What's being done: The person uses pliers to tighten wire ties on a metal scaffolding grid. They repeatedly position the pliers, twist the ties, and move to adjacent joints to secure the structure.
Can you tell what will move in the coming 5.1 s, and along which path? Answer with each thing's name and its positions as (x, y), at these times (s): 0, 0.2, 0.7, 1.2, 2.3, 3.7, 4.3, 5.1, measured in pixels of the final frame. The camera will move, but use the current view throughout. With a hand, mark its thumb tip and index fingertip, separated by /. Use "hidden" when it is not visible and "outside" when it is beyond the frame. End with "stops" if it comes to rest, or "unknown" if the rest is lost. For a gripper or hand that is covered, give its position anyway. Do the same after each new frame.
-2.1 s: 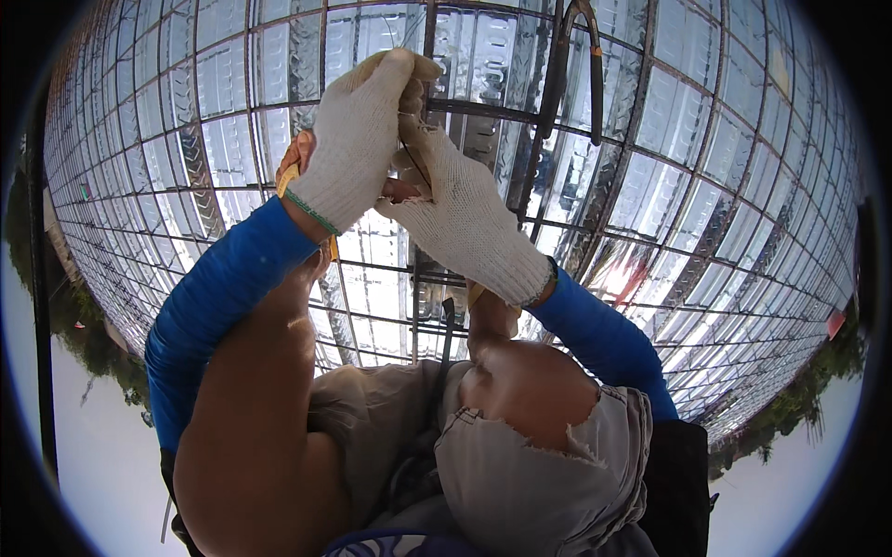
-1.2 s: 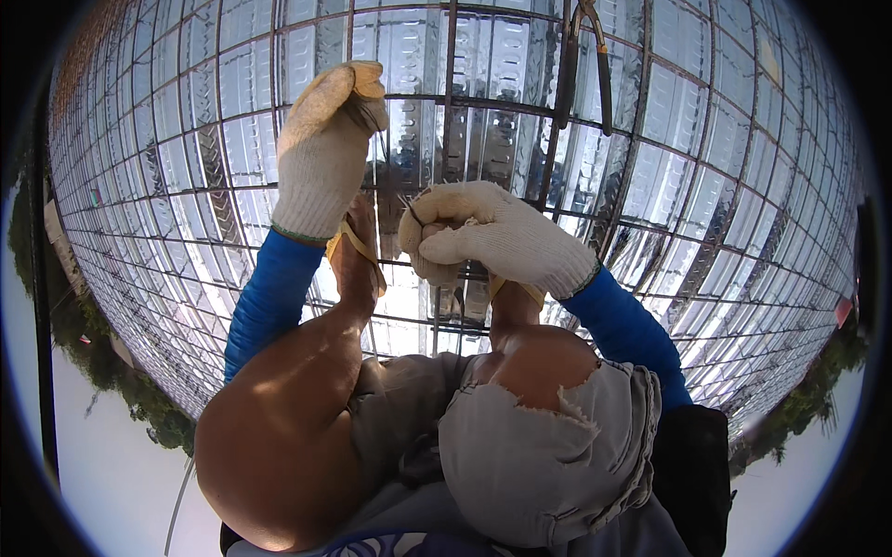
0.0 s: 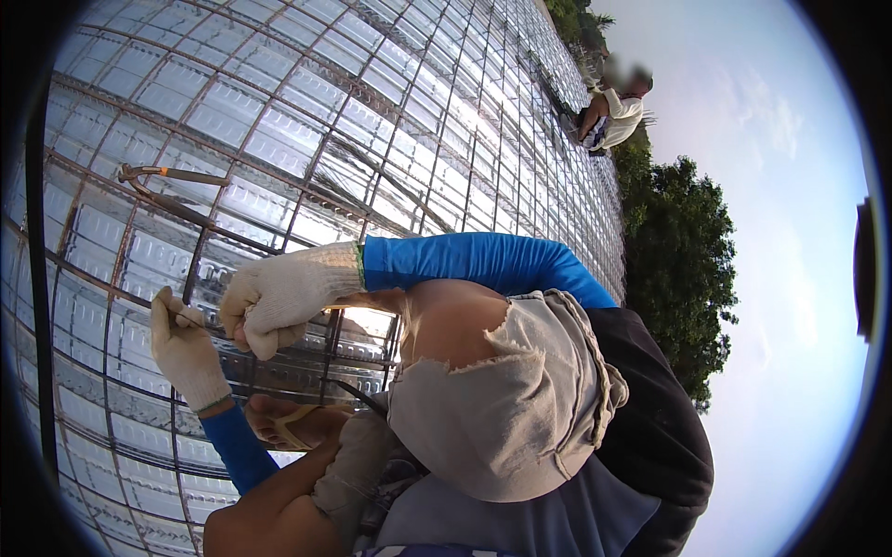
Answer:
thin tie wire: (206, 326) (206, 310) (203, 346) (263, 284) (270, 309) (277, 334) (276, 341) (260, 364)
left hand: (154, 305)/(164, 288) (135, 317)/(133, 298) (153, 331)/(150, 309) (157, 332)/(147, 304) (206, 339)/(191, 320) (229, 386)/(230, 353) (244, 396)/(238, 389) (257, 398)/(254, 397)
right hand: (267, 346)/(257, 350) (246, 322)/(246, 329) (267, 376)/(251, 368) (280, 274)/(270, 268) (305, 306)/(298, 300) (312, 318)/(310, 332) (303, 328)/(297, 334) (281, 345)/(262, 341)

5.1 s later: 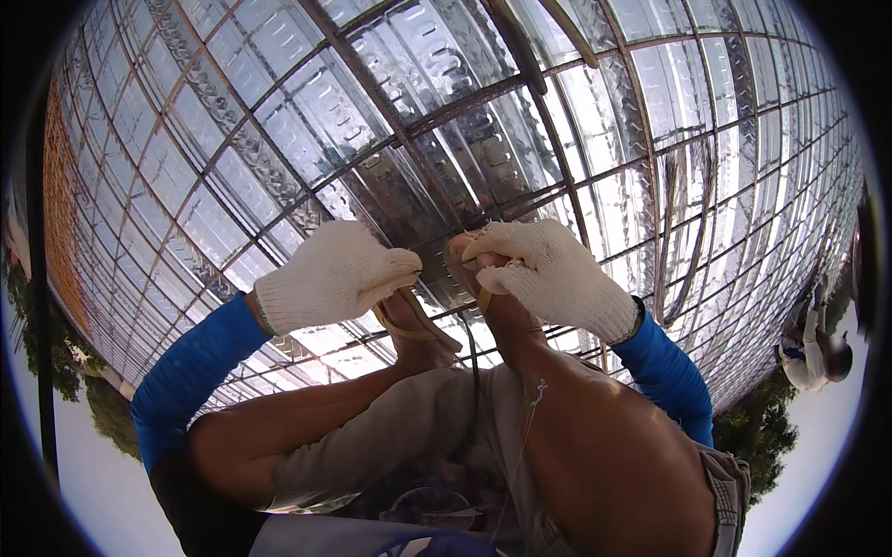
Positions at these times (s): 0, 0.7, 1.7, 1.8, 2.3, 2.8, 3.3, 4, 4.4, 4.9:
thin tie wire: (443, 262) (505, 243) (466, 138) (466, 138) (448, 148) (441, 151) (443, 136) (427, 146) (426, 147) (440, 149)
left hand: (405, 282)/(401, 272) (415, 231)/(419, 185) (376, 139)/(376, 124) (377, 140)/(378, 125) (372, 144)/(372, 141) (379, 137)/(376, 125) (384, 127)/(379, 130) (398, 152)/(388, 145) (390, 143)/(387, 127) (392, 135)/(389, 127)
right hand: (486, 283)/(470, 249) (518, 260)/(502, 233) (494, 164)/(488, 140) (493, 164)/(487, 140) (478, 179)/(475, 152) (458, 178)/(463, 153) (459, 145)/(472, 145) (432, 171)/(445, 162) (430, 185)/(442, 164) (454, 172)/(456, 153)

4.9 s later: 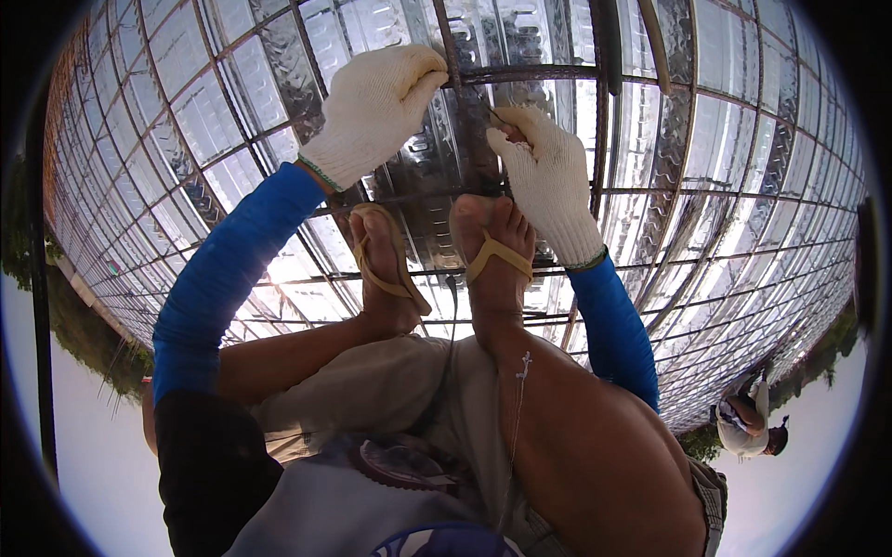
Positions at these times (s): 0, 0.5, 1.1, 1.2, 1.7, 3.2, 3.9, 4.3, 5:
metal pliers with orange-banded handle: (633, 31) (633, 31) (633, 31) (633, 31) (633, 31) (633, 31) (633, 31) (651, 1) (747, 162)
thin tie wire: (484, 106) (473, 105) (464, 110) (459, 108) (455, 91) (481, 79) (473, 91) (455, 85) (455, 85)
left hand: (441, 75)/(439, 67) (465, 101)/(457, 88) (482, 106)/(472, 75) (486, 104)/(475, 75) (470, 93)/(472, 77) (460, 48)/(462, 22) (462, 89)/(459, 70) (572, 171)/(560, 140) (695, 219)/(682, 148)
right hand: (490, 134)/(497, 116) (463, 127)/(484, 117) (450, 136)/(471, 121) (447, 134)/(467, 119) (478, 87)/(501, 70) (461, 86)/(497, 81) (514, 81)/(526, 109) (650, 28)/(670, 18) (753, 255)/(765, 215)

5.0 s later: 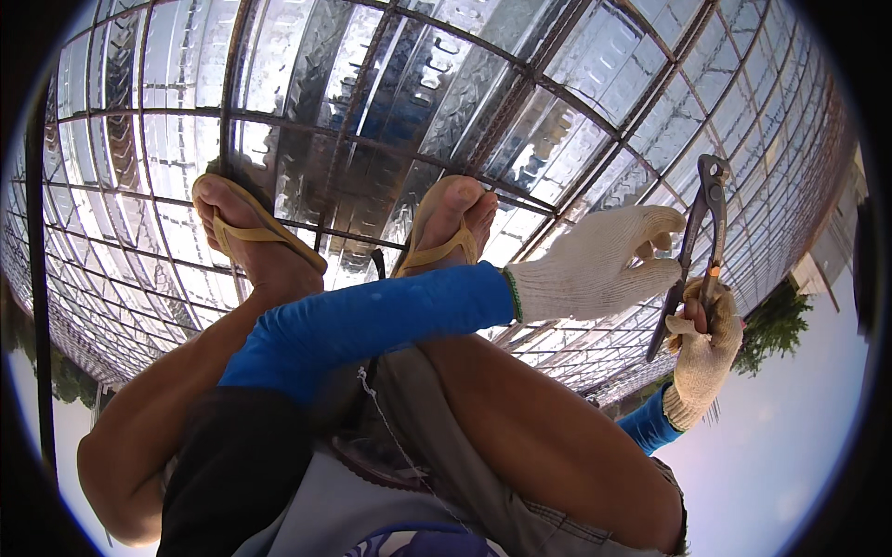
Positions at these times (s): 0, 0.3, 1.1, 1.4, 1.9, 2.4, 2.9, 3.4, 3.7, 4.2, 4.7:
metal pliers with orange-banded handle: (701, 251) (589, 195) (593, 163) (600, 153) (619, 148) (634, 135) (618, 133) (612, 143) (610, 155) (574, 168) (572, 163)
thin tie wire: (534, 75) (534, 75) hidden hidden hidden hidden (538, 99) (538, 111) (546, 108) (531, 90) hidden
left hand: (670, 274)/(669, 224) (590, 214)/(592, 215) (602, 176)/(613, 184) (620, 167)/(629, 185) (633, 156)/(647, 173) (644, 142)/(656, 158) (580, 128)/(577, 125) (578, 137)/(586, 147) (542, 177)/(564, 158) (534, 172)/(547, 160) (522, 157)/(535, 160)
right hand: (681, 307)/(693, 285) (611, 248)/(626, 237) (612, 211)/(633, 199) (618, 210)/(643, 180) (648, 223)/(658, 161) (686, 235)/(697, 162) (684, 223)/(696, 161) (660, 238)/(660, 189) (641, 241)/(635, 215) (570, 247)/(568, 253) (588, 244)/(566, 242)

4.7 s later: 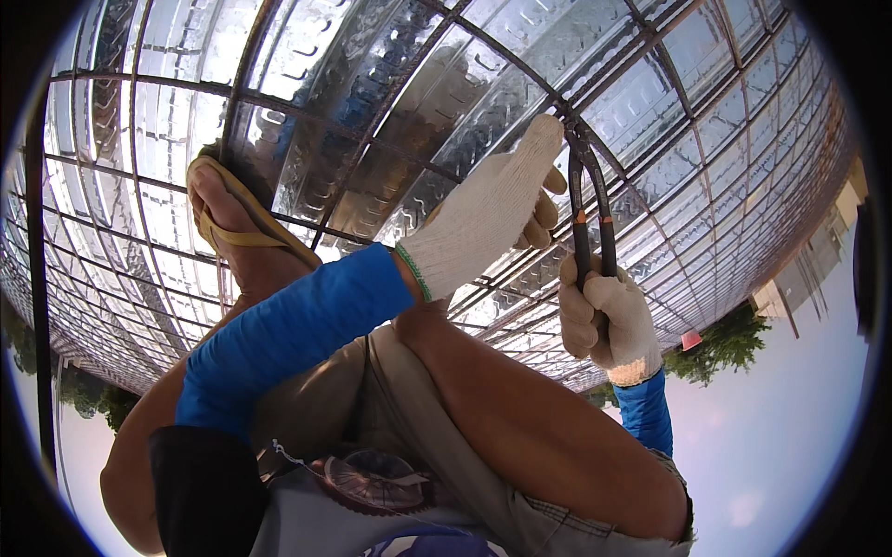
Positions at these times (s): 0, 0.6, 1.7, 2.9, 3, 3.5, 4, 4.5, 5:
metal pliers with orange-banded handle: (591, 209) (598, 208) (603, 219) (610, 217) (608, 215) (594, 224) (600, 216) (571, 205) (581, 216)
left hand: (542, 190)/(549, 191) (607, 154)/(608, 171) (614, 154)/(617, 170) (619, 161)/(614, 178) (616, 156)/(614, 174) (611, 152)/(605, 171) (608, 160)/(604, 183) (594, 171)/(579, 188) (597, 174)/(595, 189)
right hand: (589, 280)/(568, 273) (594, 298)/(602, 265) (624, 292)/(578, 295) (613, 286)/(594, 277) (606, 285)/(593, 274) (599, 280)/(574, 280) (591, 279)/(580, 261) (540, 279)/(554, 256) (546, 279)/(574, 257)

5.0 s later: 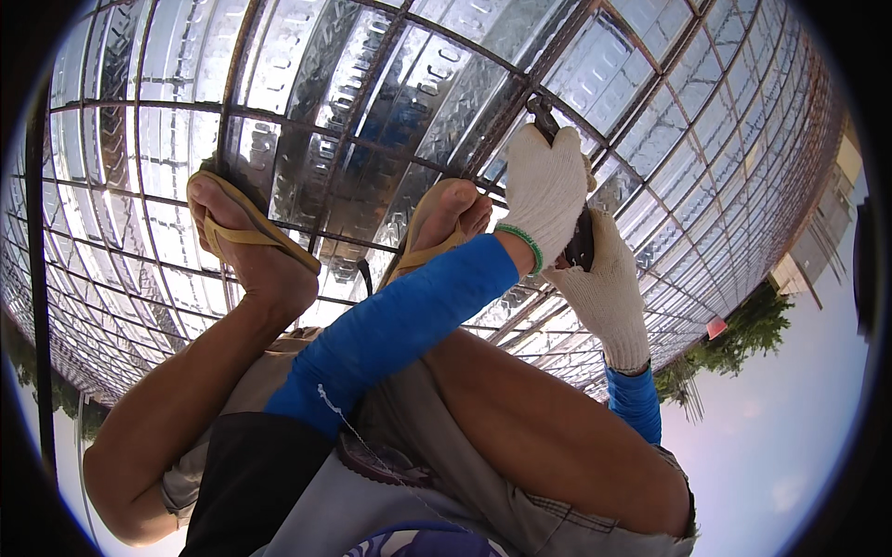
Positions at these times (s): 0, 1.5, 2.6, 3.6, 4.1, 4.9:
metal pliers with orange-banded handle: (569, 188) (583, 182) (566, 175) (553, 147) (545, 172) (547, 162)
thin tie wire: hidden hidden hidden (561, 105) (586, 110) (597, 81)
left hand: (575, 142)/(577, 158) (586, 125)/(596, 133) (561, 122)/(581, 127) (532, 105)/(541, 102) (517, 142)/(505, 141) (583, 54)/(585, 30)
right hand: (543, 257)/(570, 233) (558, 263)/(571, 239) (554, 170)/(568, 158) (549, 143)/(559, 141) (582, 136)/(594, 130) (602, 113)/(612, 92)

